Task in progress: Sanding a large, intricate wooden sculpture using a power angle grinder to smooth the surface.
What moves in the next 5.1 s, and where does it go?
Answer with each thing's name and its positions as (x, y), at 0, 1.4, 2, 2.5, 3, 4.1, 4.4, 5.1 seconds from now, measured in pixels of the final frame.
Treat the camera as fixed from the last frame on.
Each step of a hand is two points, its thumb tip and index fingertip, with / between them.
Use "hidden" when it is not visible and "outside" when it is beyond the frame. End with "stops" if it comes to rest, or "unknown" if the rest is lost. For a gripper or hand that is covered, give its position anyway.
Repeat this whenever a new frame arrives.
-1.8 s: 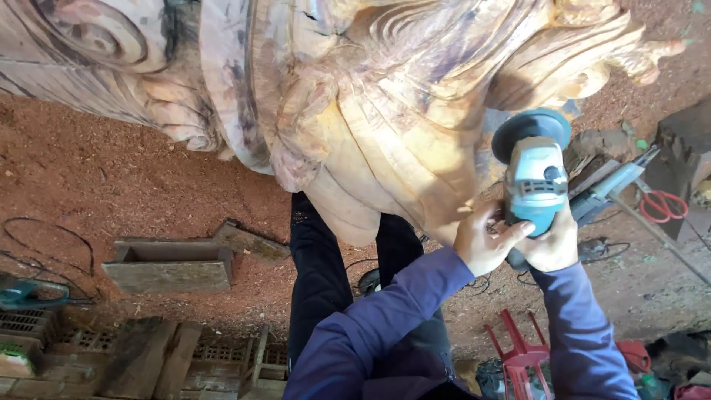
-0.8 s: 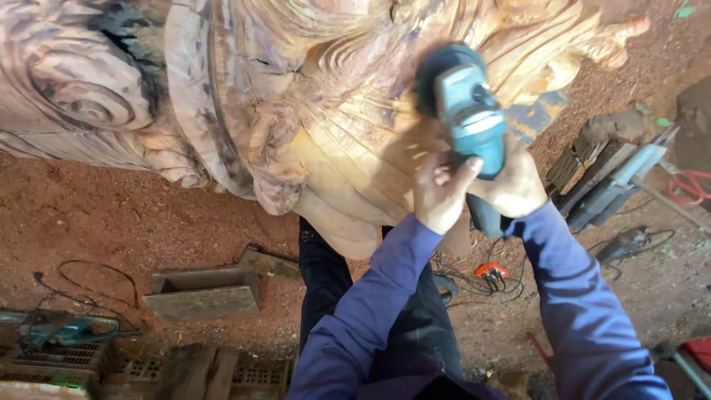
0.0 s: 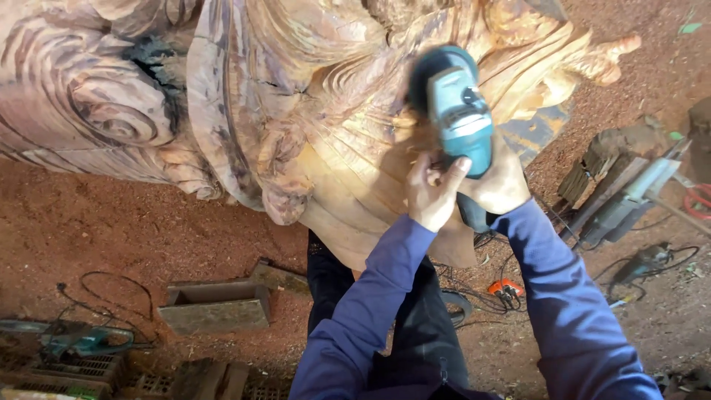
teal and silver angle grinder: (463, 126) (472, 102) (461, 122) (448, 138) (437, 158) (441, 137) (431, 128) (431, 124)
left hand: (470, 161)/(452, 157) (470, 138)/(450, 134) (464, 151)/(446, 156) (456, 165)/(434, 166) (443, 184)/(424, 186) (435, 162)/(411, 152) (421, 155)/(399, 145) (423, 149)/(400, 135)
right hand: (443, 173)/(469, 136) (439, 147)/(465, 120) (440, 162)/(460, 139) (434, 181)/(448, 153) (418, 203)/(445, 179) (401, 176)/(430, 163) (389, 163)/(424, 148) (389, 152)/(425, 140)

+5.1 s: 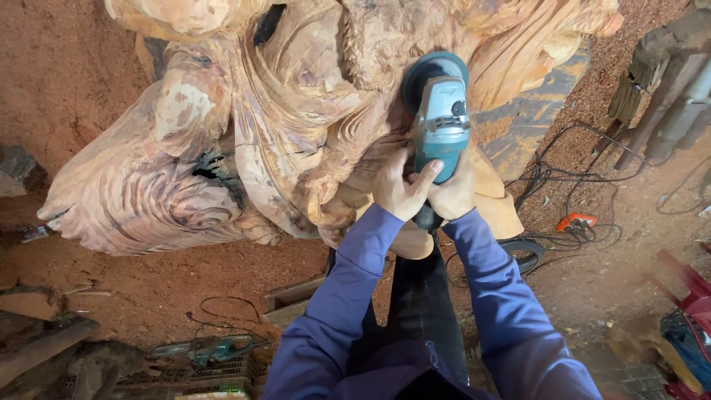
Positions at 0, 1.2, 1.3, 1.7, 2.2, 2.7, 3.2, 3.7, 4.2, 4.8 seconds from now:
teal and silver angle grinder: (442, 133) (458, 120) (458, 120) (455, 129) (443, 134) (436, 138) (435, 150) (436, 164) (429, 179) (443, 190)
left hand: (440, 163)/(417, 149) (457, 147)/(430, 142) (457, 149)/(427, 141) (450, 158)/(424, 148) (441, 162)/(413, 151) (433, 166)/(410, 156) (432, 179)/(409, 172) (431, 189)/(409, 184) (428, 203)/(406, 194) (446, 219)/(421, 208)
right hand: (412, 168)/(441, 147) (428, 157)/(449, 140) (420, 158)/(445, 139) (420, 164)/(445, 149) (405, 165)/(435, 146) (404, 171)/(430, 155) (402, 184)/(428, 166) (406, 189)/(428, 177) (405, 211)/(426, 193) (418, 222)/(436, 202)

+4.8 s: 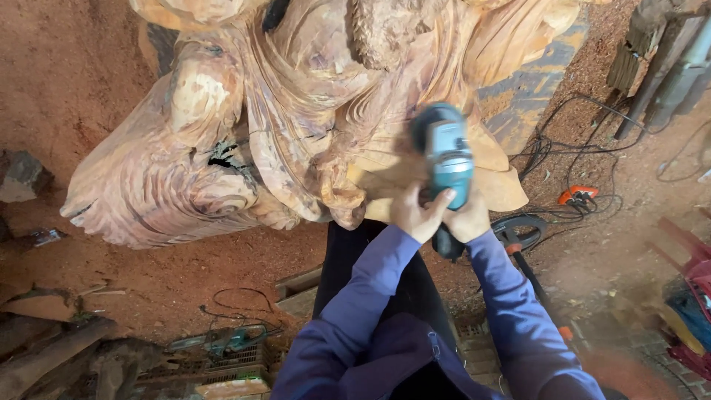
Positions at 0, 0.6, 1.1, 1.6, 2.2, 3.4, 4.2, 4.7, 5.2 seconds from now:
teal and silver angle grinder: (451, 167) (471, 173) (433, 182) (484, 176) (518, 152) (534, 129) (533, 125) (534, 129) (535, 142)
left hand: (456, 194)/(431, 186) (478, 198)/(456, 192) (439, 204)/(427, 207) (508, 210)/(473, 195) (553, 203)/(525, 177) (562, 180)/(519, 149) (562, 173)/(520, 144) (565, 176)/(524, 147) (551, 188)/(515, 161)
right hand: (429, 199)/(445, 179) (454, 205)/(475, 178) (439, 224)/(450, 172) (472, 218)/(477, 188) (512, 189)/(516, 161) (525, 159)/(522, 147) (531, 148)/(523, 145) (530, 151)/(520, 145) (524, 166)/(524, 153)

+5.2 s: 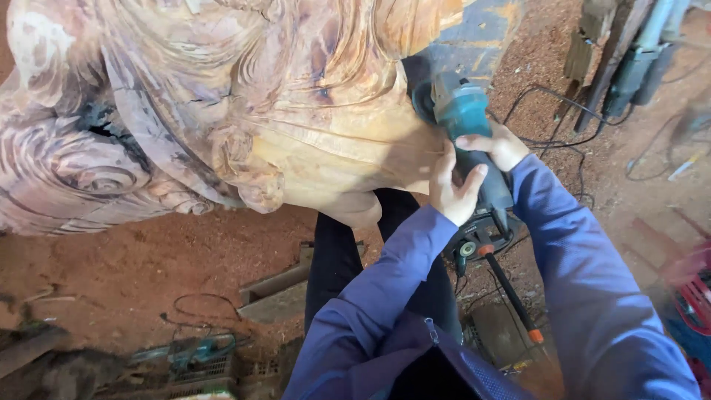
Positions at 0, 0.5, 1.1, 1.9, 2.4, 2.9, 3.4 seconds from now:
teal and silver angle grinder: (464, 117) (350, 163) (459, 121) (451, 99) (464, 91) (461, 129) (489, 115)
left hand: (481, 166)/(448, 140) (391, 214)/(367, 195) (477, 183)/(461, 157) (487, 154)/(440, 124) (505, 139)/(462, 110) (508, 185)/(458, 164) (521, 161)/(474, 137)
right hand: (452, 141)/(455, 130) (361, 202)/(366, 159) (447, 166)/(461, 135) (444, 133)/(442, 116) (465, 113)/(455, 111) (460, 168)/(458, 147) (478, 144)/(482, 133)

